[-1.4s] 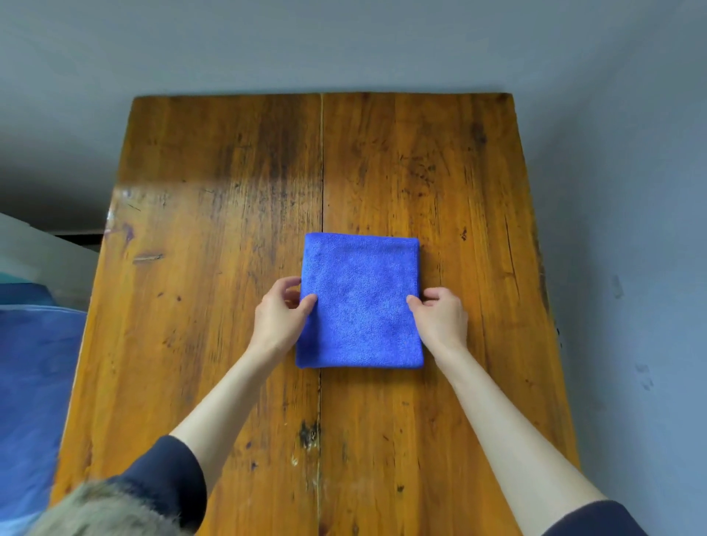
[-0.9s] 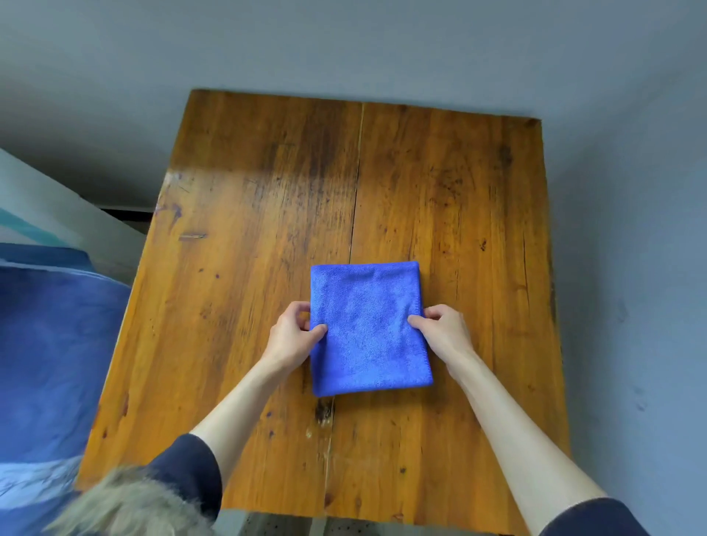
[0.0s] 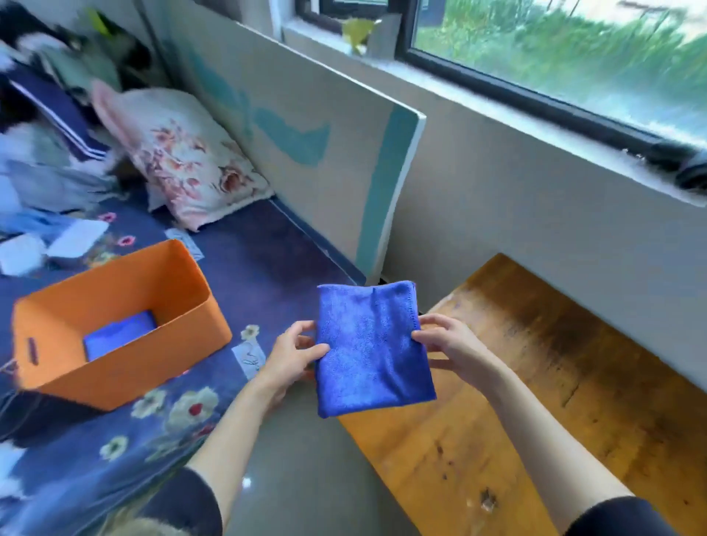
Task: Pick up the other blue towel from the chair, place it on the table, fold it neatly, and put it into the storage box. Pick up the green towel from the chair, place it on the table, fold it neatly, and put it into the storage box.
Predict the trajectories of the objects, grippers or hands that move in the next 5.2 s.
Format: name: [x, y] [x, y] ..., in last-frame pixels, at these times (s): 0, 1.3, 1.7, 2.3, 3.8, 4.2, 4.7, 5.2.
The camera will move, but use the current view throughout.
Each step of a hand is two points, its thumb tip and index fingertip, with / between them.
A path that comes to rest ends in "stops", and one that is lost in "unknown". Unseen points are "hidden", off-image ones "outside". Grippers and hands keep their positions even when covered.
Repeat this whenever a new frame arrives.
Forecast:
folded blue towel: [372, 348] [181, 324] [202, 336] [204, 339] [204, 339] [204, 339] hidden hidden
left hand: [327, 347]/[324, 328] [129, 312]/[124, 309] [155, 326]/[153, 323] [166, 329]/[151, 308] [122, 207]/[120, 190] [200, 219]/[218, 196] [220, 491]/[280, 470] unknown
right hand: [413, 337]/[407, 325] [171, 287]/[171, 283] [187, 302]/[195, 296] [192, 312]/[184, 292] [171, 201]/[185, 185] [247, 244]/[277, 227] outside unknown

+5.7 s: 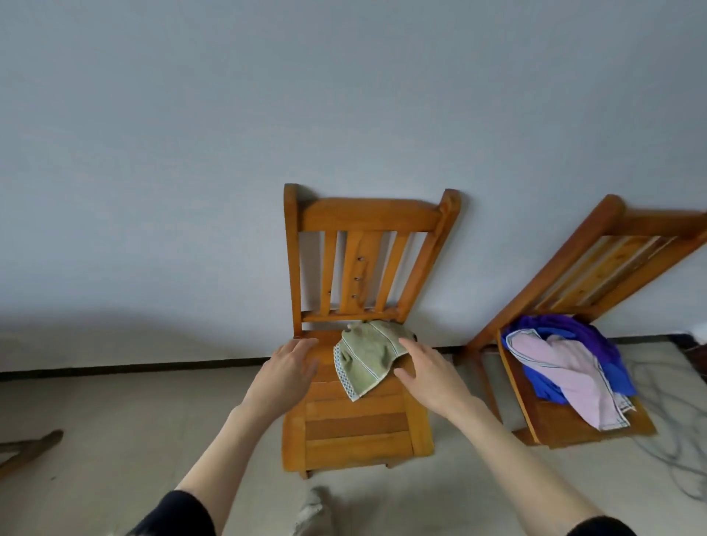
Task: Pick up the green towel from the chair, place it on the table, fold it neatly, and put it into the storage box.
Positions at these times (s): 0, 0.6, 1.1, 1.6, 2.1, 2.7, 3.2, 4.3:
green striped towel: [368, 354] [368, 354] [374, 349] [388, 329] [391, 303] [178, 356] outside outside
left hand: [319, 354]/[317, 334] [385, 365]/[386, 354] [391, 363]/[392, 350] [394, 329]/[394, 328] [363, 259]/[369, 261] outside unknown
right hand: [393, 365]/[399, 331] [425, 360]/[423, 346] [409, 344]/[409, 341] [402, 326]/[404, 330] [399, 276]/[400, 278] [231, 281]/[246, 290] outside outside

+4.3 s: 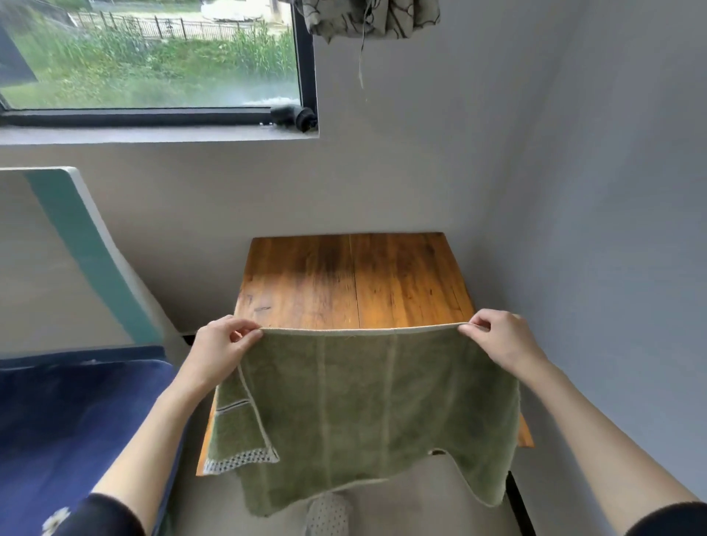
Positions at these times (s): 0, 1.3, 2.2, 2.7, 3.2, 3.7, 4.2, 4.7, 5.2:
green striped towel: [365, 403] [375, 330] [329, 316] [340, 327] [340, 327] [340, 327] [345, 328] [344, 330] [357, 322]
left hand: [259, 332]/[260, 332] [293, 353]/[289, 334] [231, 297]/[225, 286] [277, 299]/[275, 286] [307, 310]/[306, 295] [400, 317]/[398, 302] [407, 320]/[400, 308] [406, 320]/[397, 316] [407, 319]/[401, 306]
right hand: [457, 324]/[468, 334] [345, 322]/[348, 307] [320, 328]/[329, 313] [319, 329]/[329, 313] [321, 319]/[327, 306] [449, 304]/[456, 301] [426, 314]/[421, 315] [426, 311]/[429, 314] [464, 299]/[473, 297]

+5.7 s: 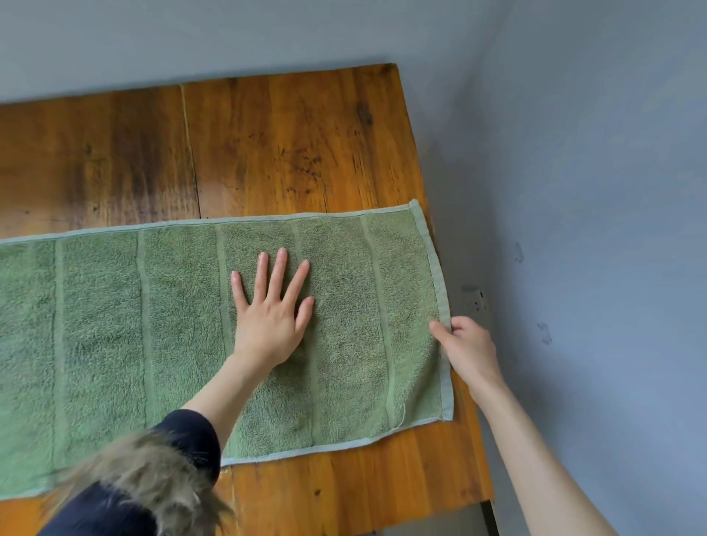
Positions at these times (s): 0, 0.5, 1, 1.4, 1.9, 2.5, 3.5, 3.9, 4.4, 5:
green striped towel: [193, 343] [203, 339] [205, 347] [196, 345] [184, 347] [213, 343] [97, 392] [20, 396] [59, 376] [54, 371]
left hand: [309, 298]/[300, 260] [323, 316]/[317, 277] [369, 385]/[368, 356] [392, 387]/[385, 395] [335, 376]/[334, 374] [378, 361]/[370, 372] outside outside outside outside
right hand: [429, 321]/[439, 338] [447, 376]/[455, 385] [435, 377]/[438, 391] [419, 353]/[413, 367] [424, 219]/[422, 241] [468, 215]/[472, 223] [124, 155]/[129, 178] outside outside outside

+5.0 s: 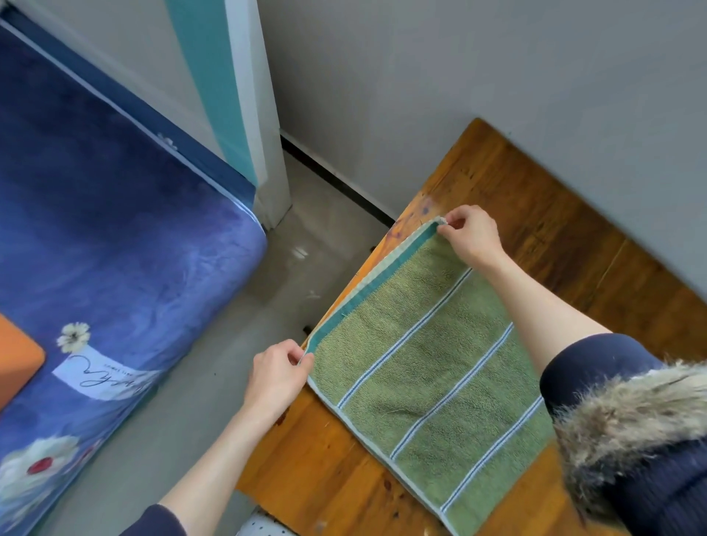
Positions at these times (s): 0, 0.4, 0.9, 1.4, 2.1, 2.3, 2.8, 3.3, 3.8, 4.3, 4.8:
green striped towel: [429, 370] [428, 374] [449, 395] outside hidden hidden outside outside outside outside outside
left hand: [310, 349]/[308, 364] [310, 360]/[308, 369] [313, 361]/[309, 370] [457, 324]/[472, 333] unknown
right hand: [441, 224]/[443, 225] [427, 231]/[432, 232] [480, 246]/[487, 249] outside unknown

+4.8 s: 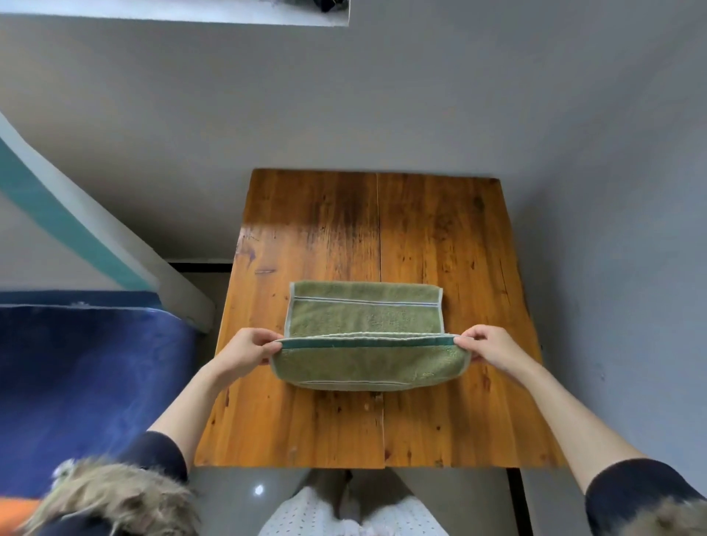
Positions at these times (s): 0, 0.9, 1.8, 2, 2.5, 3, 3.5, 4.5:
green striped towel: [368, 340] [365, 324] [365, 315] [365, 315] [365, 315] [365, 315] [365, 315] [398, 311]
left hand: [280, 342]/[289, 343] [295, 280]/[298, 281] [301, 273]/[296, 265] [342, 312]/[346, 290] [324, 310]/[318, 288] [289, 313]/[282, 313] [294, 310]/[289, 313] [391, 308]/[394, 305]
right hand: [454, 338]/[454, 345] [436, 285]/[435, 287] [436, 282]/[444, 278] [381, 309]/[386, 288] [404, 308]/[416, 288] [353, 324]/[363, 297] [355, 323]/[364, 301] [426, 332]/[421, 321]

